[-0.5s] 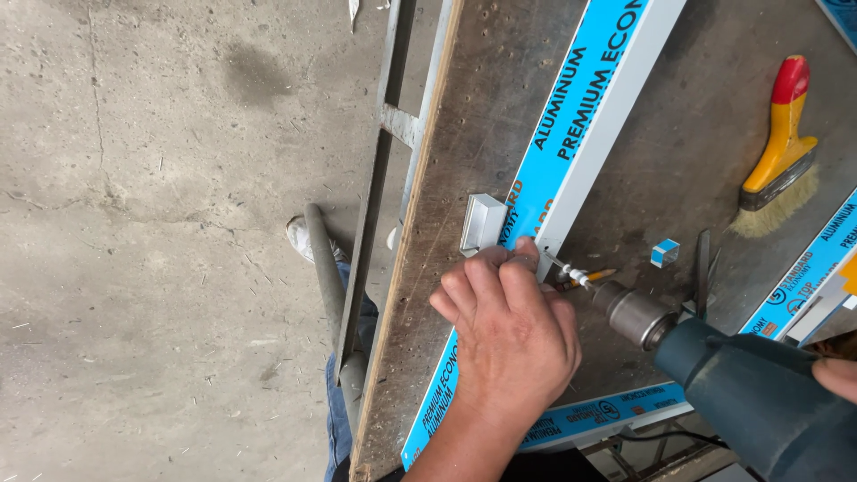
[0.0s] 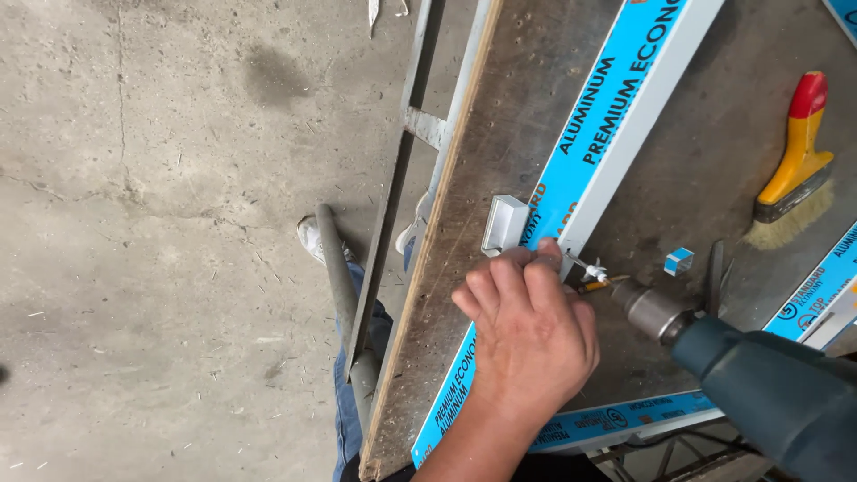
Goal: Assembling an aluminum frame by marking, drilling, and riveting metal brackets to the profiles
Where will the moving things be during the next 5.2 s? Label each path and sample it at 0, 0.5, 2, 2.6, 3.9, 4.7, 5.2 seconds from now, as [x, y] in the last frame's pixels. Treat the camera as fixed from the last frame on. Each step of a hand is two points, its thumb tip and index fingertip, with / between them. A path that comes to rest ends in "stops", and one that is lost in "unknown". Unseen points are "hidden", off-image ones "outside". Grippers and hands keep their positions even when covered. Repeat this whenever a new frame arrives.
dark teal electric drill: hidden outside [683, 275] stops
white aluminum channel bracket: [503, 225] [503, 225] [506, 248] [538, 289] [602, 362] [551, 315] [559, 297]
small flat aluminum strip: hidden hidden [379, 284] [321, 400] [499, 367] [525, 314] hidden
left hand: [565, 299]/[550, 263] [579, 344]/[560, 300] [381, 313]/[377, 311] [328, 432]/[319, 428] [503, 383]/[514, 342] [519, 364]/[503, 291] [518, 343]/[527, 292]

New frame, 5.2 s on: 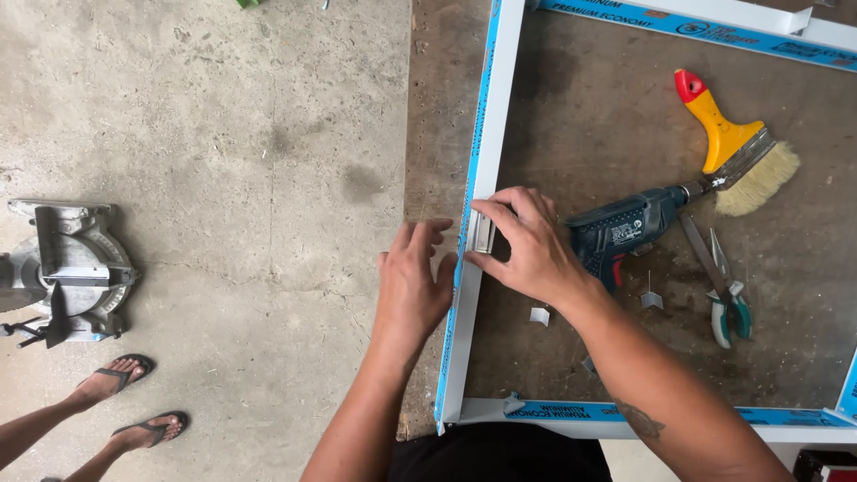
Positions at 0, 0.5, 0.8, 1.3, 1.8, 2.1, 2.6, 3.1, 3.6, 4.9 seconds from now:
left hand: [454, 258]/[450, 222] [477, 285]/[485, 228] [481, 288]/[479, 228] [492, 277]/[483, 227] [486, 278]/[483, 229] [487, 282]/[487, 231] [497, 273]/[477, 246] [494, 281]/[476, 240] [497, 283]/[482, 233] [497, 278]/[476, 234]
right hand: [465, 258]/[472, 205] [478, 242]/[472, 194] [482, 244]/[476, 196] [487, 246]/[478, 202] [489, 245]/[479, 202] [493, 248]/[481, 203] [482, 244]/[472, 202] [480, 249]/[474, 203] stops

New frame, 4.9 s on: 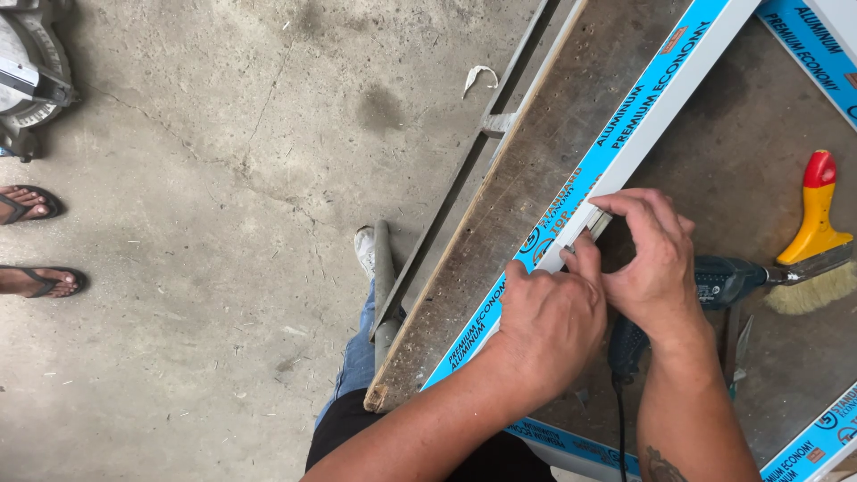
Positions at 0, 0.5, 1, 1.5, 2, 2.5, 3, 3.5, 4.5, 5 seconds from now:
white aluminum channel bracket: [588, 228] [589, 231] [593, 232] [593, 230] [588, 228] [583, 227] [585, 223] [584, 224] [604, 234] hidden
left hand: [582, 293]/[576, 235] [581, 297]/[578, 235] [584, 297]/[582, 237] [579, 296]/[577, 237] [573, 273]/[566, 239] [580, 281]/[567, 242] [574, 282]/[563, 233] [571, 276]/[565, 236] [599, 280]/[574, 236] unknown
right hand: [568, 250]/[595, 205] [570, 248]/[595, 206] [577, 250]/[597, 207] [577, 253]/[597, 210] [573, 253]/[593, 205] [616, 291]/[652, 217] [630, 379]/[677, 340] [672, 394]/[722, 373] [745, 430]/[789, 414] outside

